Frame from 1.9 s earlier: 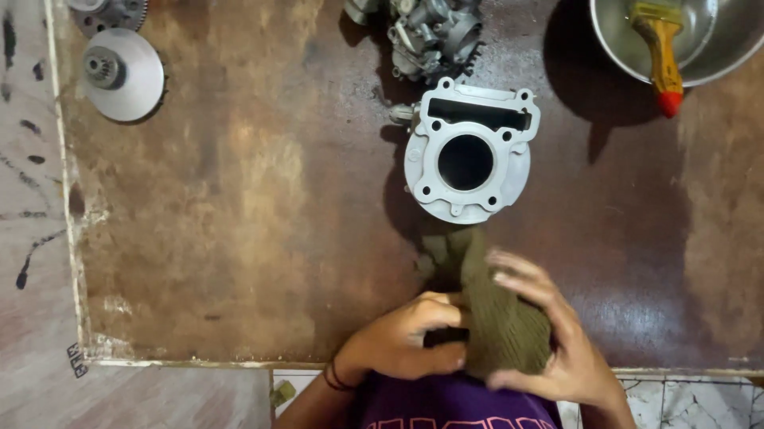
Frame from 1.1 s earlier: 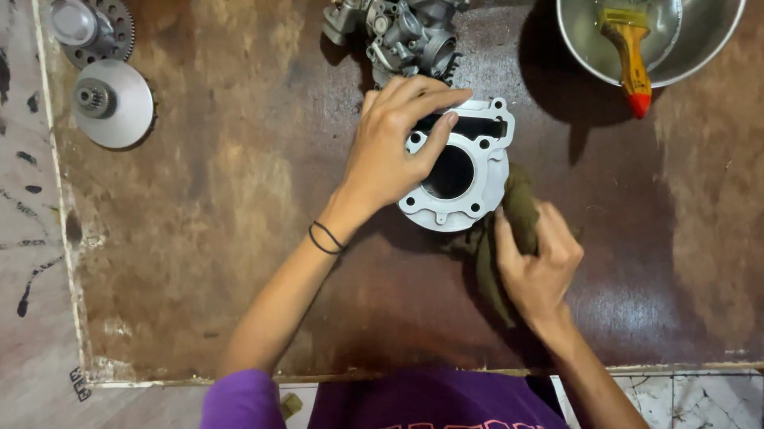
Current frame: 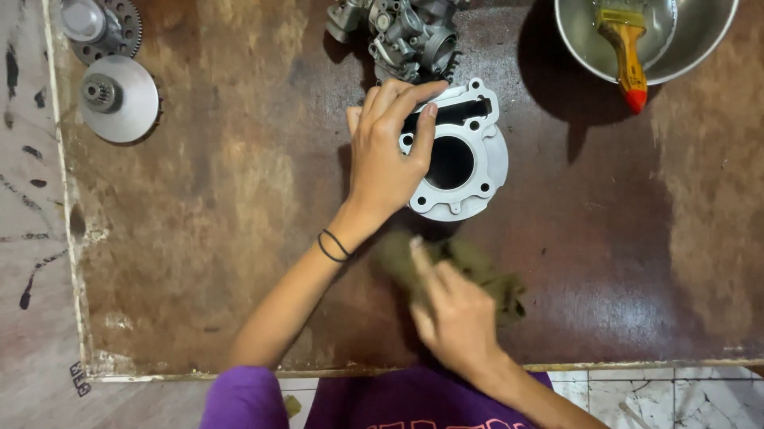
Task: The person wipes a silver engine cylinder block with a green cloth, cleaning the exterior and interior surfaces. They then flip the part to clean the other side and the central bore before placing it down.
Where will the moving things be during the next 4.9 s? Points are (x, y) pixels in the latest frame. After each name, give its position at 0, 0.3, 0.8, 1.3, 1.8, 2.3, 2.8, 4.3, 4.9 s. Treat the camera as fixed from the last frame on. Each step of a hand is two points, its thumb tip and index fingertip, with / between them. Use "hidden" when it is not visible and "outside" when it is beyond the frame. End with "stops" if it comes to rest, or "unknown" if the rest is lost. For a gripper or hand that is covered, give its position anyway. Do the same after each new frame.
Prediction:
silver finned engine cylinder block: (450, 153) (444, 153) (436, 140) (458, 138) (449, 160) (442, 173) stops
olive green knitted cloth: (460, 274) (496, 269) (511, 215) (506, 214) (526, 179) (479, 194) (483, 196) (476, 189) (483, 217)
left hand: (432, 109)/(439, 86) (445, 245)/(499, 124) (475, 200)/(481, 117) (431, 197)/(480, 115) (465, 219)/(416, 96) (450, 223)/(399, 119) (429, 237)/(418, 117) stops
right hand: (428, 292)/(435, 256) (497, 263)/(534, 244) (521, 186)/(538, 164) (511, 155)/(495, 140) (564, 139)/(526, 130) (477, 161)/(480, 125) (475, 230)/(452, 210) (467, 224)/(446, 187) (476, 241)/(474, 222)

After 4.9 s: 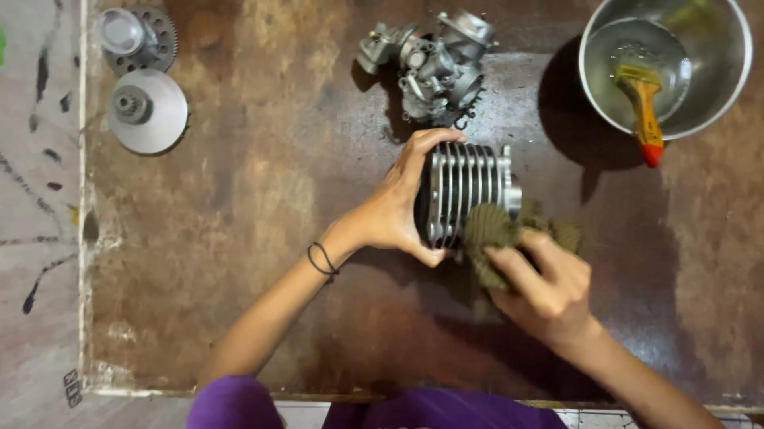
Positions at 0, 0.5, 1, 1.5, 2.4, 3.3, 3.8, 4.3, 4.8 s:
olive green knitted cloth: (504, 238) (506, 246) (512, 241) (508, 233) (499, 252) (492, 273) (484, 259) (475, 289) (472, 306)
left hand: (448, 255)/(455, 136) (495, 162)/(504, 140) (507, 147)/(495, 164) (497, 138)/(492, 150) (494, 133)/(496, 143) (488, 127)/(474, 160) (492, 132)/(474, 168) stops
right hand: (494, 262)/(496, 242) (512, 262)/(523, 209) (511, 232)/(520, 172) (514, 221)/(523, 167) (505, 257)/(516, 202) (500, 282)/(511, 219) (484, 266)/(503, 204) (487, 286)/(504, 223) (493, 295)/(508, 236)

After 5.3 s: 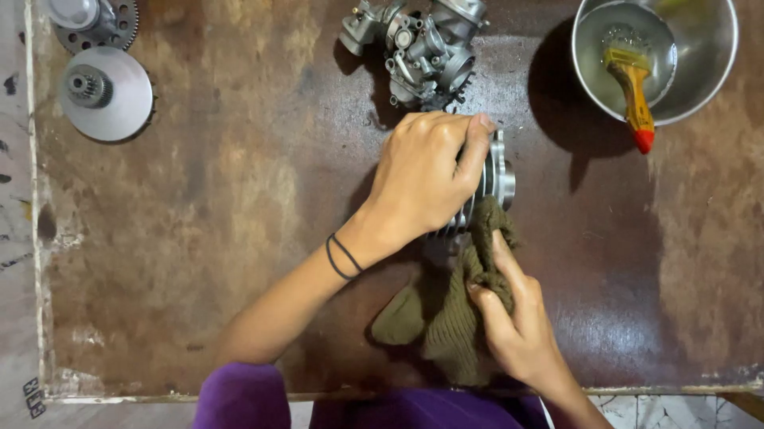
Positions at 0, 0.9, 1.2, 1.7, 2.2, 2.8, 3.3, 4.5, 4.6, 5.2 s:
olive green knitted cloth: (460, 300) (441, 317) (441, 317) (440, 310) (426, 306) (417, 318) (421, 312) (426, 297) (428, 282) (447, 264)
left hand: (484, 122)/(473, 148) (483, 122)/(484, 139) (480, 120)/(486, 134) (478, 121)/(485, 133) (483, 122)/(481, 142) (482, 119)/(476, 140) (484, 122)/(477, 141) (484, 122)/(481, 140) (480, 116)/(484, 134) (483, 116)/(496, 127)
right hand: (482, 293)/(492, 238) (460, 306)/(473, 252) (461, 299)/(468, 250) (460, 314)/(467, 266) (436, 307)/(449, 267) (436, 318)/(446, 272) (448, 301)/(449, 265) (446, 294)/(462, 256) (441, 288)/(464, 238) (450, 262)/(482, 203)

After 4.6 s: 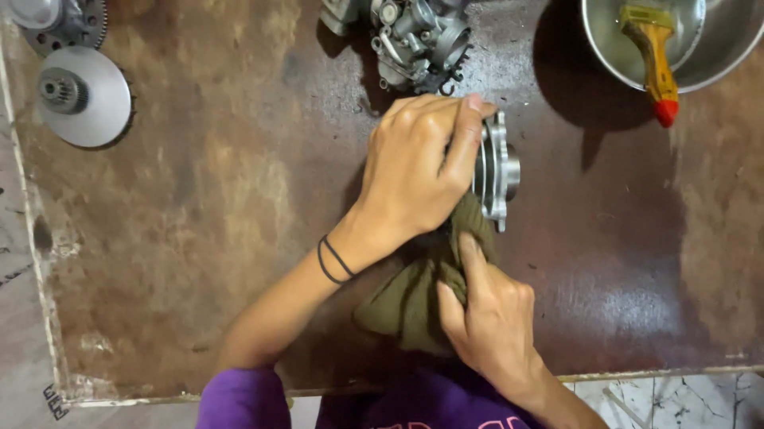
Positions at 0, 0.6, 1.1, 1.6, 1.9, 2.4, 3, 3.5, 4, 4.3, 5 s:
silver finned engine cylinder block: (463, 170) (471, 168) (471, 181) (477, 182) (468, 187) (467, 179) (466, 176) stops
olive green knitted cloth: (430, 281) (448, 264) (462, 269) (469, 301) (492, 232) (502, 205) (496, 189) (511, 177) (513, 184) (513, 186) (507, 186)
left hand: (477, 105)/(485, 123) (480, 105)/(498, 115) (484, 117)/(501, 125) (440, 259)/(412, 109) (457, 259)/(423, 103) (451, 243)/(419, 103) stops
right hand: (444, 286)/(467, 233) (451, 262)/(484, 198) (463, 268)/(490, 198) (477, 300)/(500, 231) (487, 213)/(502, 158) (491, 205)/(503, 146) (481, 186)/(485, 125) (506, 141)/(475, 107) (497, 124)/(468, 98) (496, 134)/(468, 119) (473, 137)/(448, 115)

